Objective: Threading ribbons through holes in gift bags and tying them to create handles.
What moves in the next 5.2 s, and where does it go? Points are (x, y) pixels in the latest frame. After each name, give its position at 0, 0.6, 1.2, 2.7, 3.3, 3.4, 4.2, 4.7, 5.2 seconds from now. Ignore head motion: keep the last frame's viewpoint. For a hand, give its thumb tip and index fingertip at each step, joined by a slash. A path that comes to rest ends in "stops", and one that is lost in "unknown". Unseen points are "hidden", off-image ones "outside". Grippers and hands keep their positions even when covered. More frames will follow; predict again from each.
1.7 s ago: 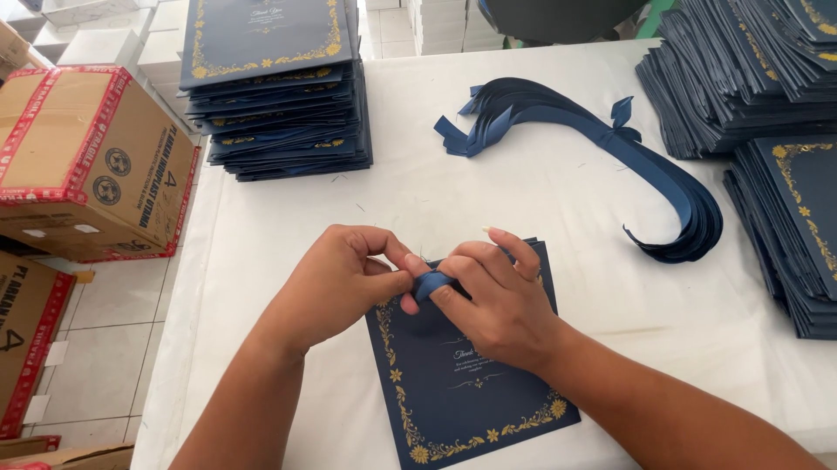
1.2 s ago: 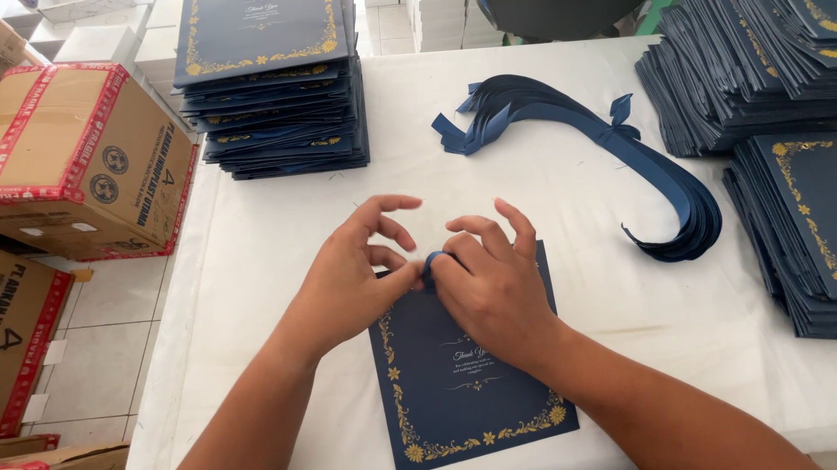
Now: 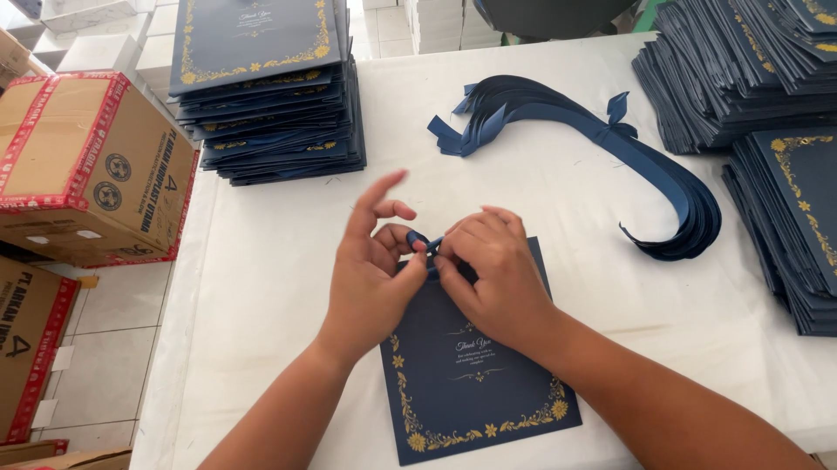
blue satin ribbon: (429, 251) (439, 248) (444, 252) (445, 260) (447, 247) (452, 258) (462, 263) (454, 261) (451, 254)
left hand: (422, 256)/(390, 173) (430, 251)/(429, 184) (432, 259)/(447, 202) (440, 245)/(443, 247) (461, 267)/(464, 253) (453, 257)/(457, 285) (454, 258)/(452, 290) (450, 252)/(448, 285) (451, 252)/(444, 287)
right hand: (438, 254)/(441, 260) (446, 250)/(443, 259) (449, 245)/(451, 239) (447, 248)/(438, 255) (459, 244)/(461, 244) (460, 252)/(460, 242) (453, 277)/(450, 241) (470, 262)/(471, 258) (471, 248)/(473, 249)

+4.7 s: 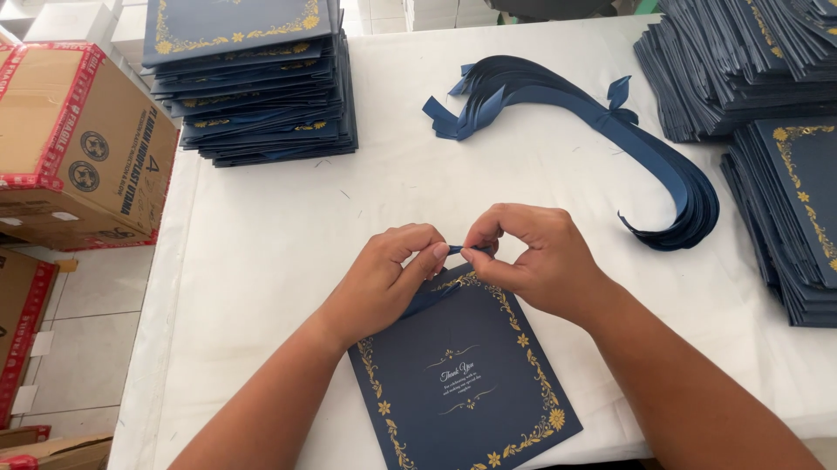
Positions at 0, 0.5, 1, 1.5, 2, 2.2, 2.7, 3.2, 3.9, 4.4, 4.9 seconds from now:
navy gift bag with gold floral border: (459, 373) (459, 373) (459, 373) (459, 373) (459, 373) (459, 373) (477, 397) (580, 361) (522, 358) (560, 375) (522, 379)
blue satin ribbon: (450, 251) (447, 244) (447, 256) (442, 249) (448, 258) (436, 247) (380, 283) (501, 224) (504, 201) (528, 434) (523, 299)
left hand: (446, 241)/(443, 276) (447, 241)/(439, 278) (453, 250)/(450, 276) (440, 245)/(441, 247) (453, 259)/(452, 264) (443, 246)/(439, 261) (341, 184)/(347, 233) (445, 295)/(454, 230) (468, 319)/(464, 303) (448, 407)/(477, 436) (476, 463)/outside
right hand: (467, 251)/(468, 248) (468, 238)/(470, 238) (464, 246)/(462, 245) (504, 272)/(504, 250) (471, 250)/(471, 257) (475, 242)/(479, 242) (525, 343)/(548, 322) (522, 443)/(505, 407) (539, 279)/(556, 227) (587, 367)/(570, 305) (551, 348)/(555, 346)

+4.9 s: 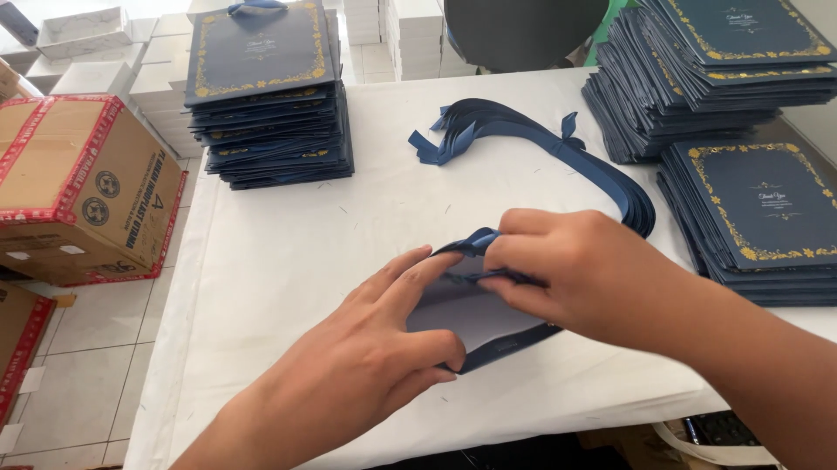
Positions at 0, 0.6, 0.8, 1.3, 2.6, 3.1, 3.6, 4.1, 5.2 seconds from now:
navy gift bag with gold floral border: (479, 308) (458, 298) (453, 281) (448, 262) (433, 302) stops
blue satin ribbon: (479, 255) (460, 275) (450, 267) (428, 233) hidden hidden hidden hidden hidden
blue satin ribbon: hidden hidden hidden hidden (740, 128) (513, 301) (571, 263) (567, 257) (567, 256)
left hand: (446, 367)/(446, 372) (438, 343)/(434, 346) (432, 329)/(433, 332) (405, 246)/(406, 250) (476, 320)/(478, 254) (454, 314)/(454, 305) (409, 292)/(448, 283) (409, 258)/(430, 238) (422, 263)/(422, 244)
right hand: (500, 288)/(503, 288) (507, 319)/(470, 342) (509, 325)/(469, 289) (508, 270)/(506, 228) outside/(798, 129) (575, 304)/(572, 330) (533, 292)/(520, 225) (436, 264)/(433, 260) (436, 262)/(431, 264)

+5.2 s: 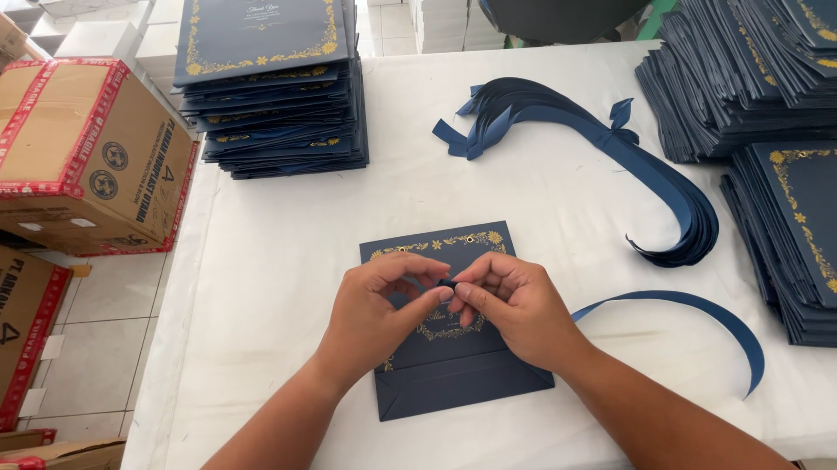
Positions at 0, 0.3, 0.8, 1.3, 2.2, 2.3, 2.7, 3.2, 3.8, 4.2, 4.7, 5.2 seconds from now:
navy gift bag with gold floral border: (452, 320) (452, 320) (452, 320) (452, 320) (452, 320) (452, 320) (457, 357) (462, 363) (465, 367) (461, 365) (475, 367) (468, 365)
blue satin ribbon: (623, 296) (622, 295) (619, 296) (618, 296) (628, 292) (632, 288) (638, 283) (626, 279) (620, 281) (617, 284) (628, 276) (621, 293)
left hand: (444, 291)/(445, 268) (443, 287)/(445, 278) (445, 296)/(449, 289) (450, 309)/(456, 300) (459, 284)/(458, 270) (468, 278)/(458, 233) (448, 281)/(442, 257) (442, 293)/(454, 273) (451, 284)/(454, 267) (448, 283)/(451, 264) (434, 278)/(443, 259) (395, 239)/(401, 211)
right hand: (460, 286)/(453, 287) (463, 287)/(453, 292) (461, 295)/(456, 292) (462, 288)/(443, 289) (468, 283)/(465, 281) (483, 271)/(481, 269) (473, 272)/(475, 274) (464, 277)/(471, 281) (461, 281)/(465, 284) (457, 279)/(460, 280) (463, 261)/(454, 253) (475, 280)/(474, 251)

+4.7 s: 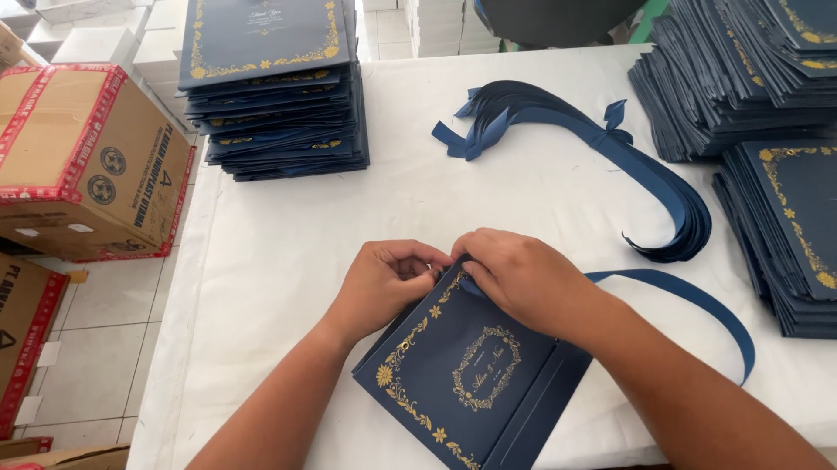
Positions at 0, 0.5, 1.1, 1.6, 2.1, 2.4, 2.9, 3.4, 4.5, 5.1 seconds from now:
navy gift bag with gold floral border: (479, 366) (471, 364) (478, 366) (484, 379) (459, 399) (470, 402) stops
blue satin ribbon: (628, 274) (622, 291) (631, 297) (462, 283) (353, 273) (349, 263) (394, 271) (376, 279) (412, 287) (416, 300)
left hand: (438, 278)/(447, 259) (399, 240)/(405, 212) (402, 238)/(405, 231) (483, 301)/(482, 279) (263, 189)/(283, 181) (188, 200)/(227, 189) (429, 268)/(438, 212) (417, 291)/(397, 205) (406, 271)/(408, 263) (401, 265)/(409, 258)
right hand: (467, 261)/(457, 253) (479, 280)/(477, 252) (478, 267)/(472, 257) (500, 280)/(460, 269) (448, 311)/(439, 276) (525, 289)/(523, 267) (372, 286)/(393, 263) (423, 257)/(411, 248) (417, 268)/(412, 268) (417, 262)/(415, 259)

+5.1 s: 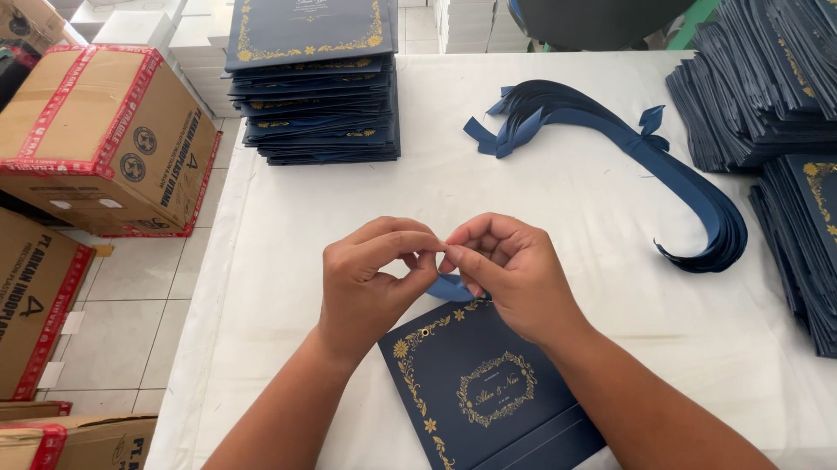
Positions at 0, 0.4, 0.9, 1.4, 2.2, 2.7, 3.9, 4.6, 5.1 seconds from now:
navy gift bag with gold floral border: (496, 389) (496, 389) (496, 389) (496, 389) (496, 390) (503, 387) (505, 389) (512, 399) (496, 406)
blue satin ribbon: (447, 287) (455, 274) (450, 282) (453, 277) (559, 336) (537, 306) (547, 314) (548, 400) (497, 356)
left hand: (434, 251)/(443, 245) (446, 250)/(446, 246) (445, 244)/(451, 245) (449, 250)/(449, 229) (433, 337)/(412, 327) (437, 311)/(446, 323) (450, 323)/(459, 325) (434, 323)/(462, 324) (379, 225)/(377, 199)
right hand: (450, 250)/(447, 248) (455, 248)/(454, 248) (452, 244)/(451, 243) (460, 239)/(458, 243) (695, 456)/(733, 428) (463, 325)/(467, 332) (461, 336)/(477, 352) (476, 310)/(464, 302) (462, 297)/(465, 295)

